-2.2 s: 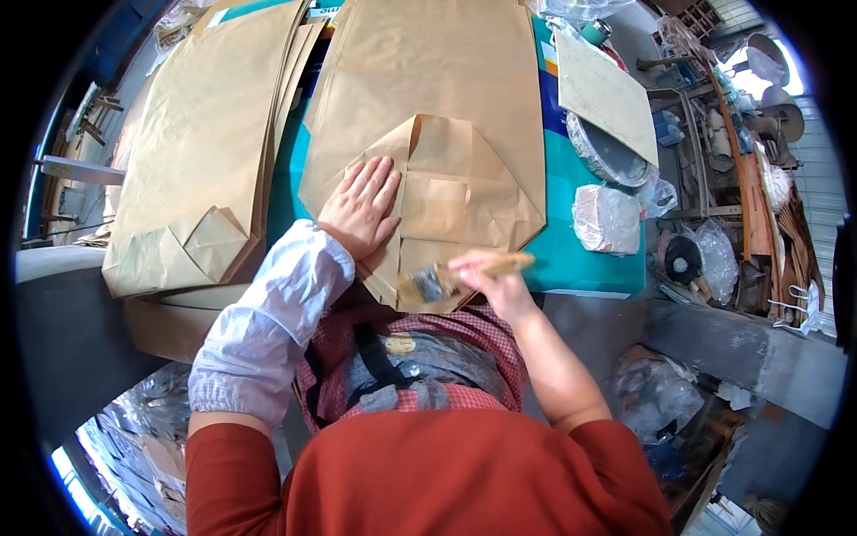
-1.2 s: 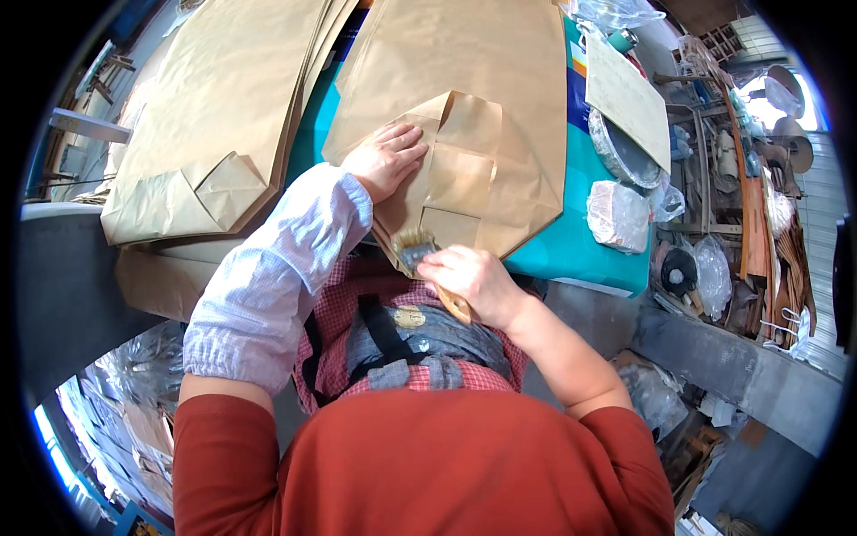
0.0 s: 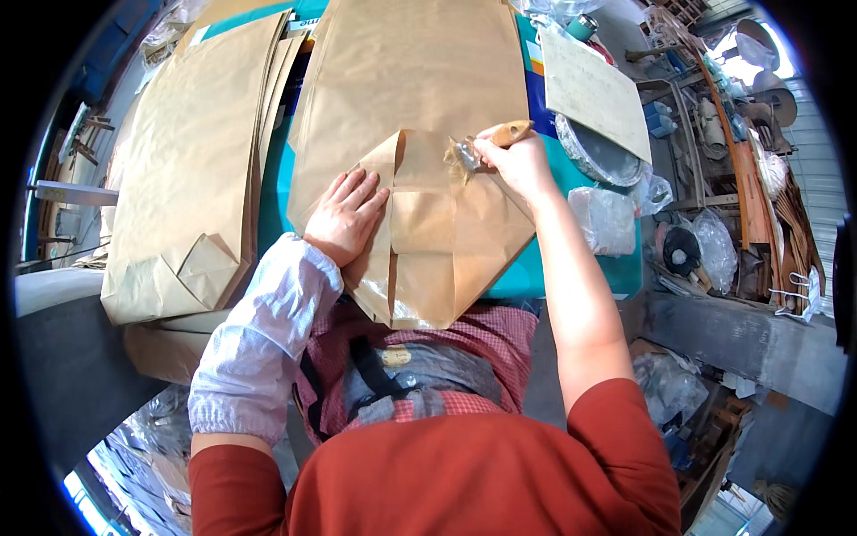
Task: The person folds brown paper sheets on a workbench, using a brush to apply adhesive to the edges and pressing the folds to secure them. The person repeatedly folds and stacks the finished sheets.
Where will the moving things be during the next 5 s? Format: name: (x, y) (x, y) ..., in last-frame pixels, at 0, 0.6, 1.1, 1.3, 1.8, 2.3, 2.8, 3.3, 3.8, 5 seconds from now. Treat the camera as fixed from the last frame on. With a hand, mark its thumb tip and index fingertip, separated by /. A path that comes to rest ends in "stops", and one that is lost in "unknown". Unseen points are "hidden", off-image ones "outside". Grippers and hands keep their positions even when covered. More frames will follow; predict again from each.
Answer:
wooden-handled glue brush: (482, 147) (462, 146) (607, 209) (604, 222) stops
brown paper bag: (415, 121) (413, 106) (414, 109) (411, 115) (412, 129) (412, 133) (415, 136) (411, 128) (416, 119) (183, 172)
left hand: (372, 214)/(384, 190) (375, 215)/(376, 197) (355, 210)/(359, 189) (352, 176)/(354, 152) (340, 215)/(351, 194) (357, 264)/(385, 243) (347, 291)/(369, 268) (367, 217)/(352, 222) (396, 260)/(412, 201) (163, 294)/(163, 268)
right hand: (475, 143)/(476, 143) (450, 150)/(456, 135) (588, 233)/(586, 220) (486, 192)/(493, 182) (493, 222)/(483, 208) (485, 259)/(458, 239) (476, 289)/(472, 274) (462, 231)/(476, 235) (424, 257)/(435, 210) (450, 217)/(445, 207)

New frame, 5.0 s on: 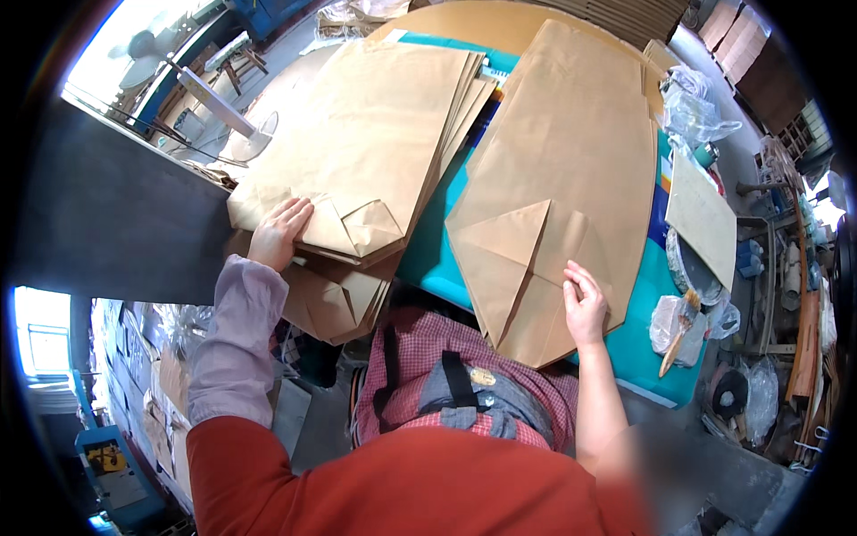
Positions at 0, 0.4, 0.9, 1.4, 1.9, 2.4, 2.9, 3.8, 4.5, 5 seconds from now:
wooden-handled glue brush: (680, 328) (680, 328) (680, 328) (680, 328) (680, 328) (680, 328) (680, 328) (680, 328) (684, 340) (722, 287)
brown paper bag: (562, 188) (561, 196) (561, 200) (565, 200) (566, 202) (567, 196) (569, 194) (567, 196) (574, 197) (579, 190)
left hand: (295, 225)/(308, 205) (458, 254)/(481, 227) (471, 243)/(471, 236) (492, 288)/(495, 228) (531, 240)/(525, 211) (530, 211)/(533, 201) (556, 218)/(554, 219) (484, 269)/(506, 256) (493, 293)/(500, 251) (484, 325)/(487, 254)
right hand: (567, 283)/(566, 274) (597, 287)/(612, 270) (599, 295)/(593, 278) (554, 321)/(596, 275) (597, 278)/(606, 266) (520, 267)/(527, 269) (549, 338)/(562, 311) (582, 317)/(585, 313) (679, 350)/(684, 332) (728, 283)/(725, 282)

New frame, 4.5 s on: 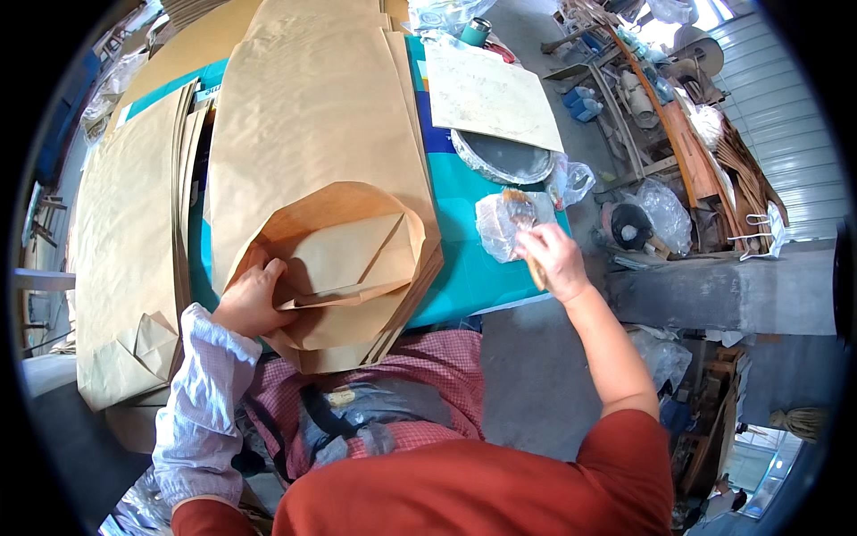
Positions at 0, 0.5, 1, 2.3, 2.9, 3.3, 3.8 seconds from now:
wooden-handled glue brush: (526, 234) (545, 154) (567, 153) (338, 274) (353, 259) (374, 262) (378, 186)
brown paper bag: (321, 167) (319, 159) (316, 153) (298, 183) (305, 184) (306, 181) (305, 174)
left hand: (294, 319)/(279, 273) (303, 358)/(266, 288) (308, 336)/(277, 237) (300, 321)/(276, 303) (288, 273)/(282, 271) (290, 260)/(280, 256) (296, 256)/(297, 256)
right hand: (528, 246)/(521, 227) (551, 147)/(547, 147) (591, 147)/(578, 148) (354, 282)/(341, 269) (356, 246)/(359, 258) (372, 254)/(378, 261) (428, 184)/(405, 172)

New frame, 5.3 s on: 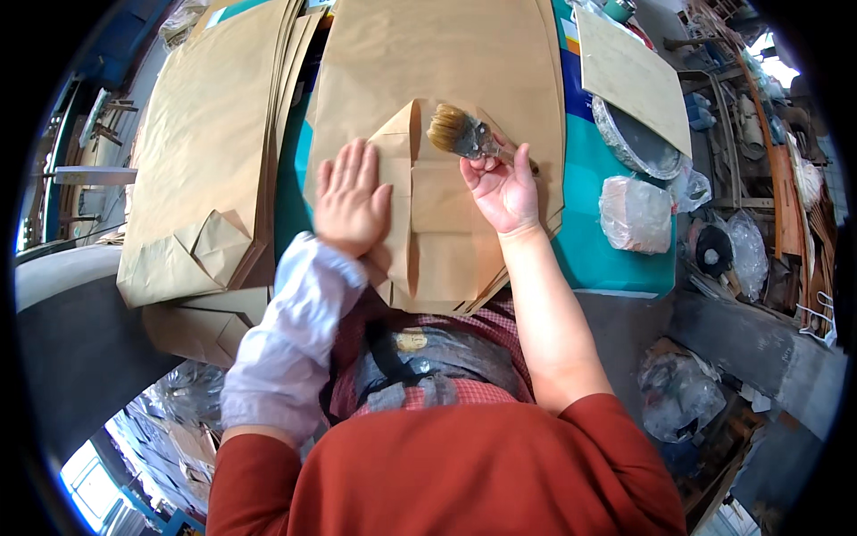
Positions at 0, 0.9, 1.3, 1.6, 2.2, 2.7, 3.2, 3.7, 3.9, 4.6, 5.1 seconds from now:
wooden-handled glue brush: (479, 139) (494, 281) (470, 320) (418, 289) (486, 321) (523, 143) (428, 135) (568, 186) (651, 209) (642, 207) (642, 207)
brown paper bag: (435, 107) (442, 105) (443, 105) (444, 105) (443, 121) (443, 99) (441, 93) (444, 84) (456, 86) (439, 100) (437, 110)
left hand: (380, 182)/(363, 144) (407, 209)/(402, 160) (403, 194)/(403, 157) (401, 182)/(409, 161) (397, 178)/(406, 154) (397, 188)/(410, 160) (399, 194)/(395, 178) (390, 190)/(393, 178) (393, 190)/(394, 172) (368, 184)/(377, 169) (367, 246)/(400, 216)
right hand: (531, 144)/(492, 133) (496, 298)/(495, 279) (467, 331)/(461, 309) (429, 298)/(416, 283) (482, 329)/(481, 313) (520, 137)/(518, 135) (429, 126)/(431, 125) (568, 189)/(571, 163) (649, 225)/(646, 205) (519, 190)/(513, 182) (529, 243)/(511, 222)

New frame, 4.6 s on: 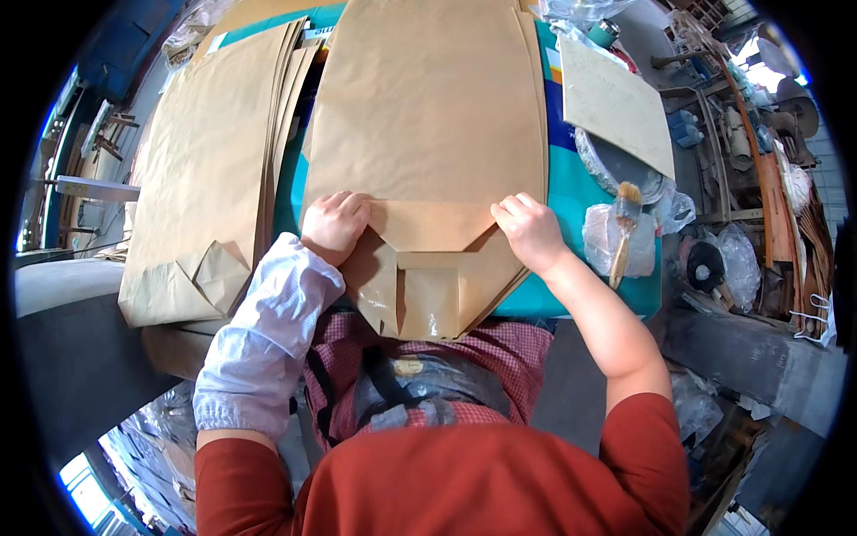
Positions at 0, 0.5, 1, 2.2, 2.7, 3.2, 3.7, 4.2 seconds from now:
brown paper bag: (428, 134) (426, 145) (427, 132) (422, 115) (197, 145) (210, 168) stops
brown paper bag: hidden hidden (418, 126) (418, 126) (418, 126) (418, 126) (441, 139) (434, 149)
left hand: (360, 217)/(369, 202) (359, 276)/(390, 248) (374, 255)/(367, 244) (436, 256)/(427, 211) (185, 240)/(181, 215) (239, 294)/(252, 240) (319, 203)/(317, 185) (381, 211)/(373, 178)
right hand: (504, 221)/(498, 214) (513, 272)/(495, 253) (491, 257)/(499, 255) (472, 234)/(495, 189) (465, 224)/(463, 211) (491, 224)/(497, 200) (549, 220)/(552, 203) (485, 219)/(503, 192)

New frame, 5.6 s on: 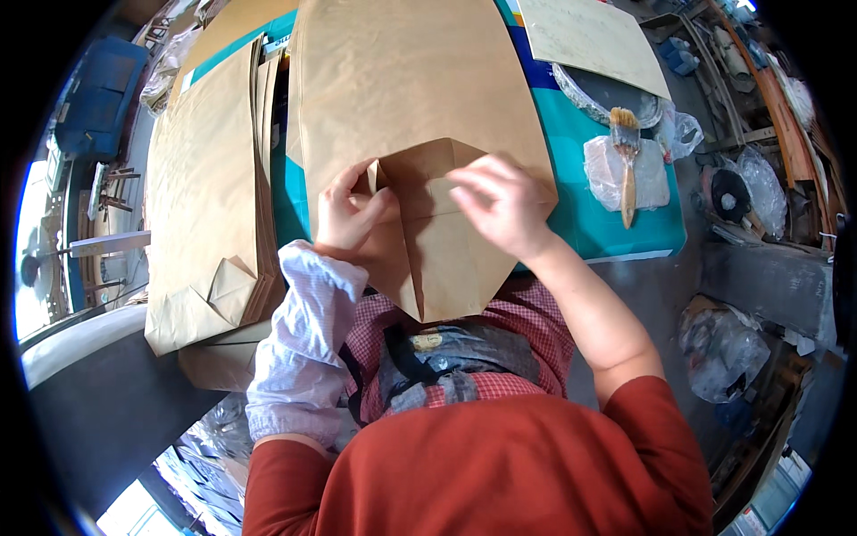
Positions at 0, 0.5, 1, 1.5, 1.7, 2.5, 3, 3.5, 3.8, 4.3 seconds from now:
wooden-handled glue brush: (627, 161) (627, 161) (627, 161) (627, 161) (627, 161) (627, 161) (647, 109) (635, 124) (675, 98) (414, 180)
brown paper bag: (418, 121) (393, 122) (395, 123) (397, 124) (391, 116) (391, 107) (409, 93) (416, 97) (416, 90) (374, 124)
left hand: (381, 190)/(376, 164) (393, 154)/(392, 148) (401, 142)/(400, 138) (358, 226)/(358, 205) (367, 229)/(379, 196) (392, 213)/(383, 204) (406, 264)/(376, 214) (403, 281)/(360, 186) (413, 275)/(372, 174) (413, 262)/(369, 168)
right hand: (456, 192)/(452, 172) (423, 179)/(425, 176) (469, 242)/(467, 205) (513, 182)/(494, 155) (526, 206)/(506, 188) (498, 180)/(499, 176) (640, 114)/(642, 111) (637, 127)/(634, 114) (693, 97)/(683, 96) (402, 177)/(405, 186)

